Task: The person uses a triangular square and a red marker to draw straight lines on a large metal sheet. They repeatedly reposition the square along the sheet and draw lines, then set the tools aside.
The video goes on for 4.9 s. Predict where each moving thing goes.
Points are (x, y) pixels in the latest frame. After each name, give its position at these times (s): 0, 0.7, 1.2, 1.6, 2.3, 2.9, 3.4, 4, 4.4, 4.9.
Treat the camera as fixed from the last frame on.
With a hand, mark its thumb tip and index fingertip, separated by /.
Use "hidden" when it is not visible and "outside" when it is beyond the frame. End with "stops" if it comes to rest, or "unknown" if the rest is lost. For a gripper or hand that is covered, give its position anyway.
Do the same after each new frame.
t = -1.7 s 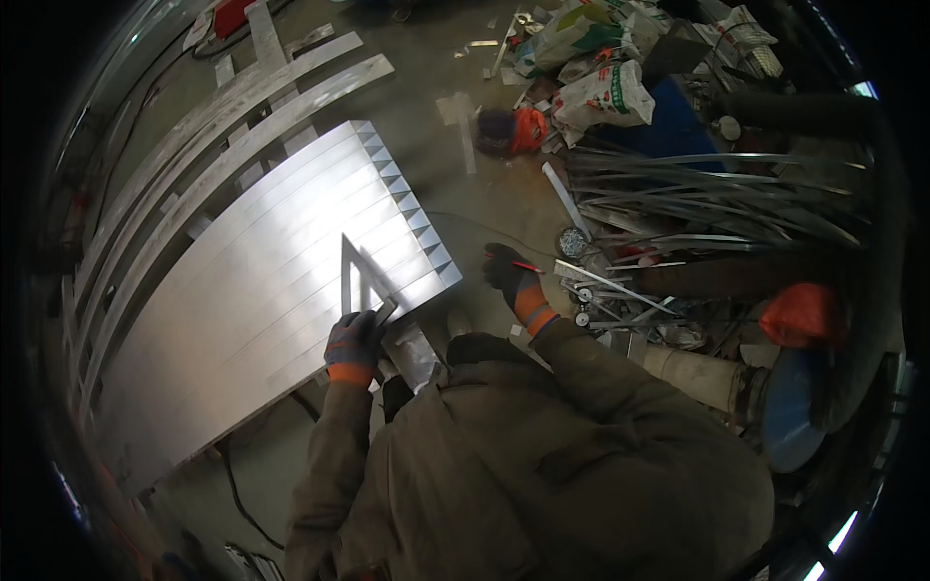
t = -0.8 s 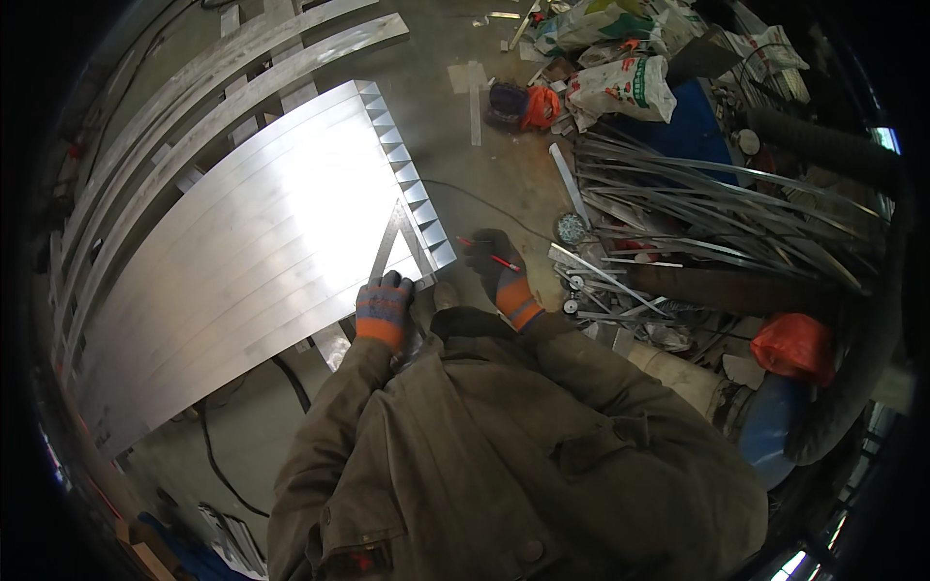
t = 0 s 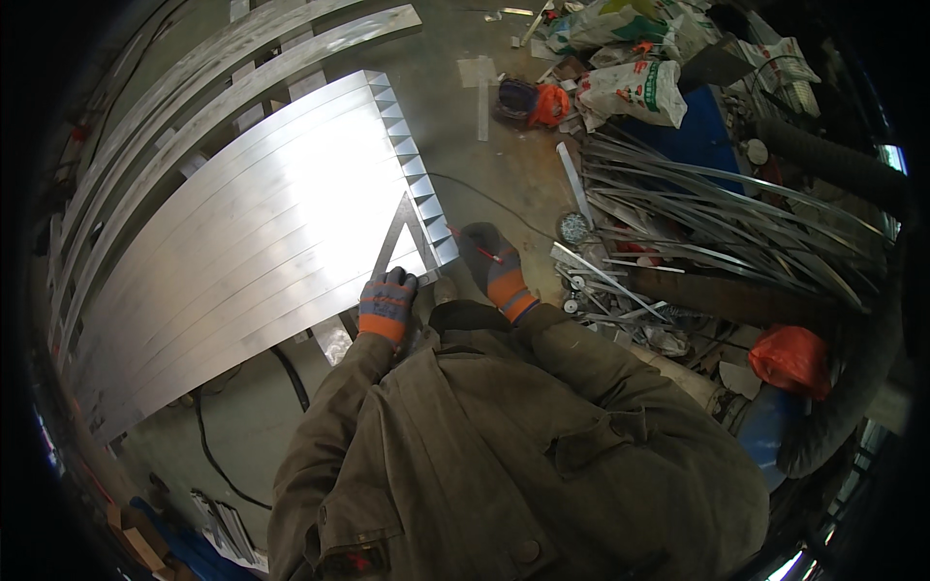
metal triangular square: (407, 243) (406, 242) (408, 244) (408, 244) (408, 243) (408, 242) (374, 256) stops
red marker: (478, 248) (466, 239) (464, 236) (450, 227) (433, 217) (482, 299) (466, 286) (454, 284) (440, 271) (428, 265)
left hand: (407, 291)/(410, 285) (407, 295)/(411, 284) (409, 297)/(413, 284) (409, 295)/(413, 285) (408, 298)/(412, 287) (409, 296)/(412, 285) (380, 301)/(381, 292) stops
right hand: (462, 241)/(464, 234) (457, 237)/(457, 225) (452, 233)/(450, 220) (444, 232)/(440, 215) (432, 223)/(426, 206) (492, 304)/(492, 296) (456, 291)/(456, 275) (449, 292)/(447, 274) (443, 284)/(441, 259) (425, 275)/(424, 258)

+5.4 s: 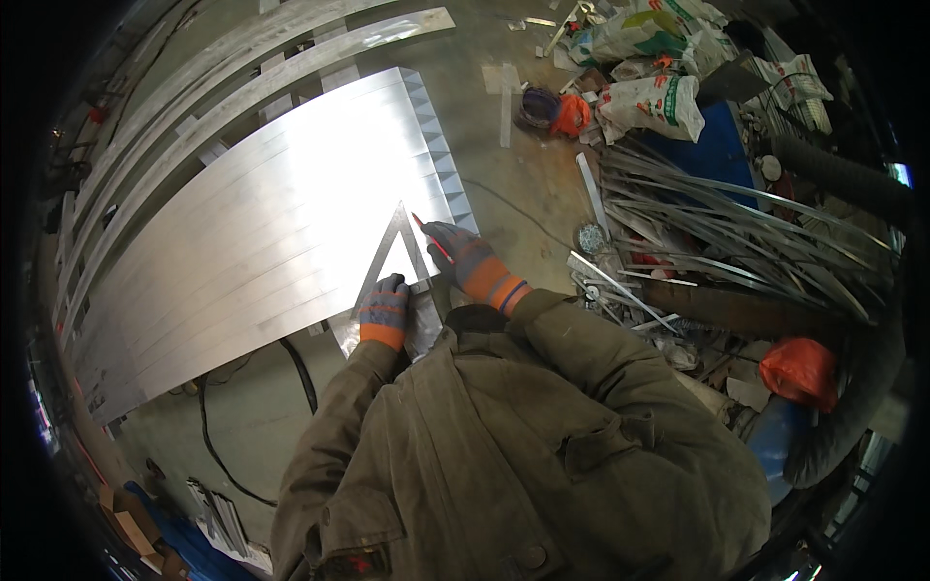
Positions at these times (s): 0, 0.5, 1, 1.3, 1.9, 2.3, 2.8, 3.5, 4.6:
metal triangular square: (398, 251) (398, 252) (399, 251) (399, 251) (368, 266) stops
red marker: (433, 240) (422, 225) (435, 253) (472, 325) (435, 308) (430, 302) (404, 267) (386, 238) (436, 327)
left hand: (401, 298)/(405, 290) (404, 300)/(405, 291) (402, 301)/(405, 291) (400, 298)/(403, 288) (370, 307)/(375, 297) stops
right hand: (434, 248)/(426, 228) (425, 239)/(417, 218) (440, 264)/(432, 247) (476, 333)/(465, 321) (431, 313)/(427, 302) (425, 305)/(424, 294) (411, 282)/(405, 263) (397, 264)/(384, 240) (428, 331)/(427, 319)

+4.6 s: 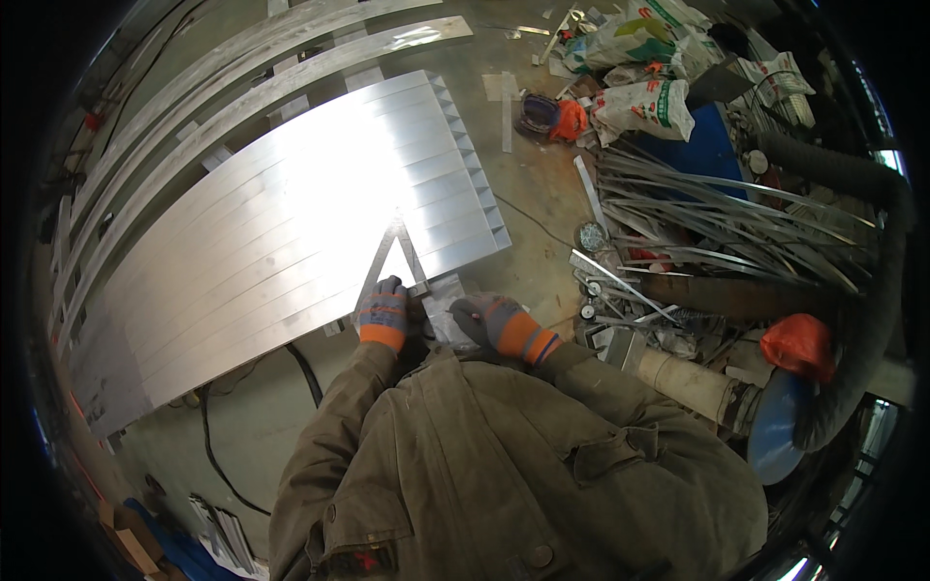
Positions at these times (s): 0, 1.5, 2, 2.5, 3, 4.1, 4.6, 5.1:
metal triangular square: (395, 256) (368, 267) (369, 268) (371, 269) (369, 269) (339, 280) stops
red marker: (468, 314) (422, 289) (404, 267) (387, 243) (392, 256) (402, 310) (391, 300) (352, 261)
left hand: (398, 300)/(401, 293) (376, 308)/(377, 304) (376, 310)/(377, 305) (374, 312)/(378, 305) (376, 309)/(378, 306) (347, 320)/(348, 314) stops
right hand: (461, 318)/(458, 307) (423, 296)/(421, 286) (411, 284)/(400, 264) (394, 263)/(384, 241) (397, 274)/(390, 257) (395, 312)/(398, 305) (392, 310)/(387, 295) (361, 284)/(351, 261)

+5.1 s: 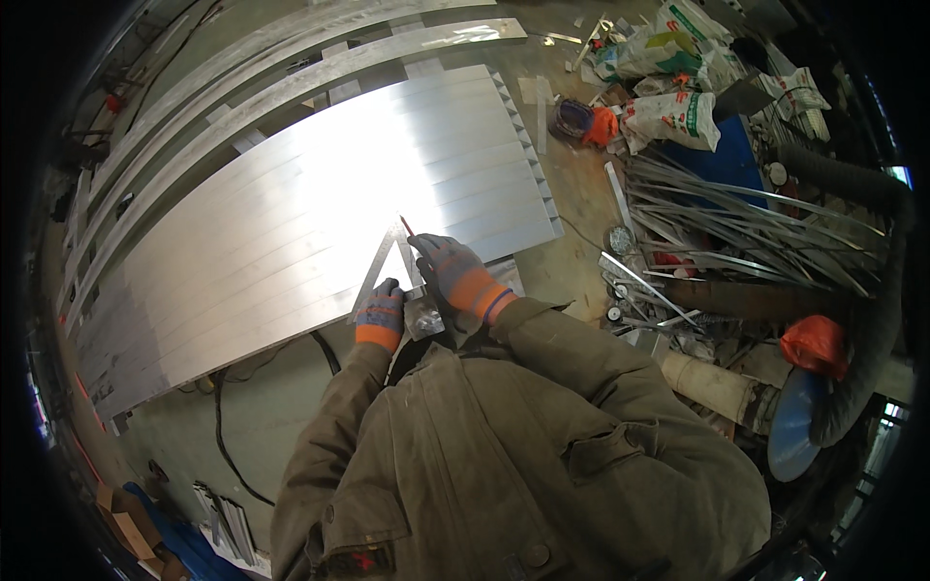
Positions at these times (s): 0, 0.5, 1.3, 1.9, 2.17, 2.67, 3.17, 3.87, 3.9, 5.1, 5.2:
metal triangular square: (392, 259) (393, 261) (381, 263) (365, 271) (365, 272) (365, 273) (368, 274) (368, 274) (368, 274) (341, 287) (341, 286)
red marker: (414, 238) (411, 230) (446, 297) (419, 289) (417, 288) (402, 274) (383, 247) (381, 246) (381, 247) (451, 354) (457, 363)
left hand: (397, 302)/(400, 297) (400, 302)/(402, 297) (389, 302)/(387, 298) (371, 312)/(372, 303) (369, 312)/(372, 302) (370, 313)/(373, 305) (372, 315)/(375, 307) (372, 314)/(376, 306) (372, 314)/(376, 306) (343, 310)/(344, 304) (344, 308)/(344, 304)
right hand: (422, 262)/(413, 239) (420, 256)/(412, 233) (446, 302)/(441, 296) (416, 293)/(416, 283) (418, 294)/(415, 282) (405, 286)/(398, 269) (396, 273)/(382, 251) (390, 269)/(379, 250) (390, 270)/(380, 252) (446, 359)/(448, 351) (452, 366)/(454, 356)

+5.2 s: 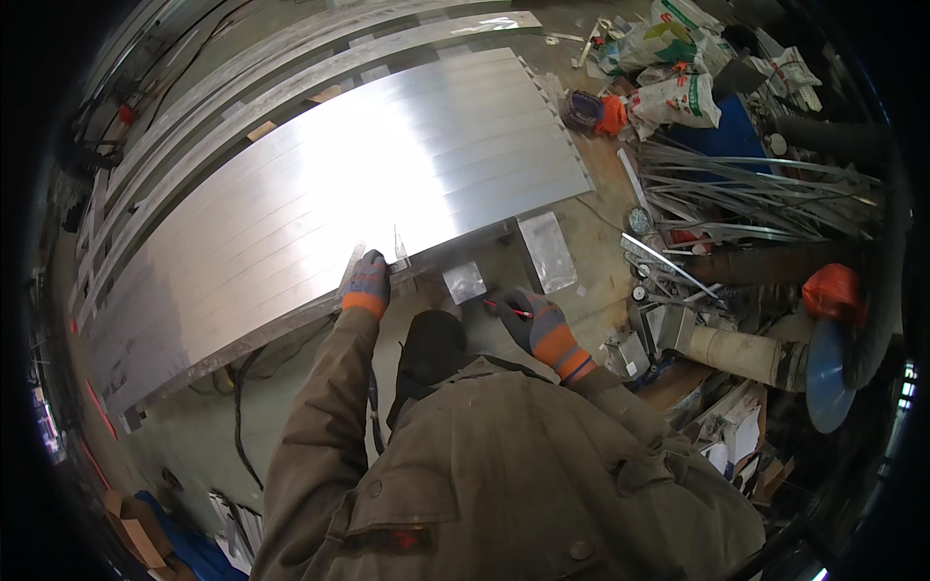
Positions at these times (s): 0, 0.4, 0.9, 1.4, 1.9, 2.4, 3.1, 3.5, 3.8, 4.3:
metal triangular square: (381, 247) (384, 242) (381, 243) (379, 242) (382, 245) (381, 245) (381, 244) (381, 243) (380, 243) (354, 256)
red marker: (509, 309) (486, 288) (448, 256) (426, 236) (403, 217) (395, 211) (402, 222) (445, 297) (441, 287) (427, 287)
left hand: (384, 269)/(383, 266) (389, 273)/(387, 271) (386, 279)/(387, 274) (387, 280)/(388, 275) (387, 285)/(389, 279) (385, 288)/(388, 281) (386, 286)/(389, 280) (386, 286)/(388, 279) (393, 283)/(390, 279) (366, 290)/(366, 288)
right hand: (504, 312)/(505, 303) (482, 287)/(483, 278) (449, 265)/(452, 249) (424, 244)/(425, 230) (410, 236)/(399, 216) (406, 230)/(395, 213) (407, 236)/(398, 220) (443, 301)/(441, 295) (439, 293)/(437, 282) (423, 294)/(422, 285)

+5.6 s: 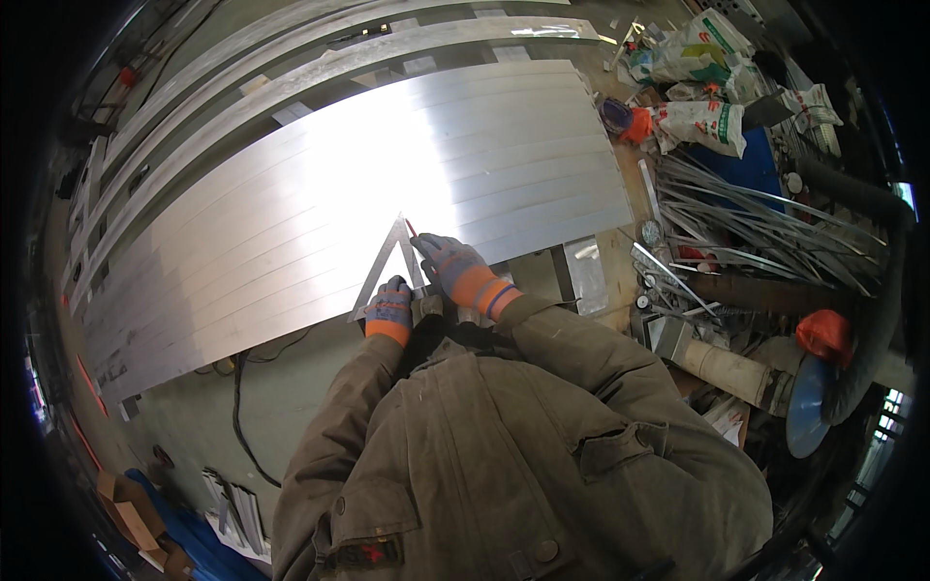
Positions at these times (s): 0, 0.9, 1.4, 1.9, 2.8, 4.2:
metal triangular square: (394, 261) (395, 261) (369, 270) stops
red marker: (417, 240) (440, 295) (462, 308) (431, 293) (420, 282) (400, 272)
left hand: (404, 300)/(406, 295) (403, 301)/(405, 292) (379, 301)/(377, 298) (381, 303)/(378, 300) stops
right hand: (432, 267)/(416, 239) (444, 308)/(438, 291) (461, 320)/(454, 306) (429, 300)/(425, 287) (418, 289)/(421, 276) (400, 281)/(397, 264)

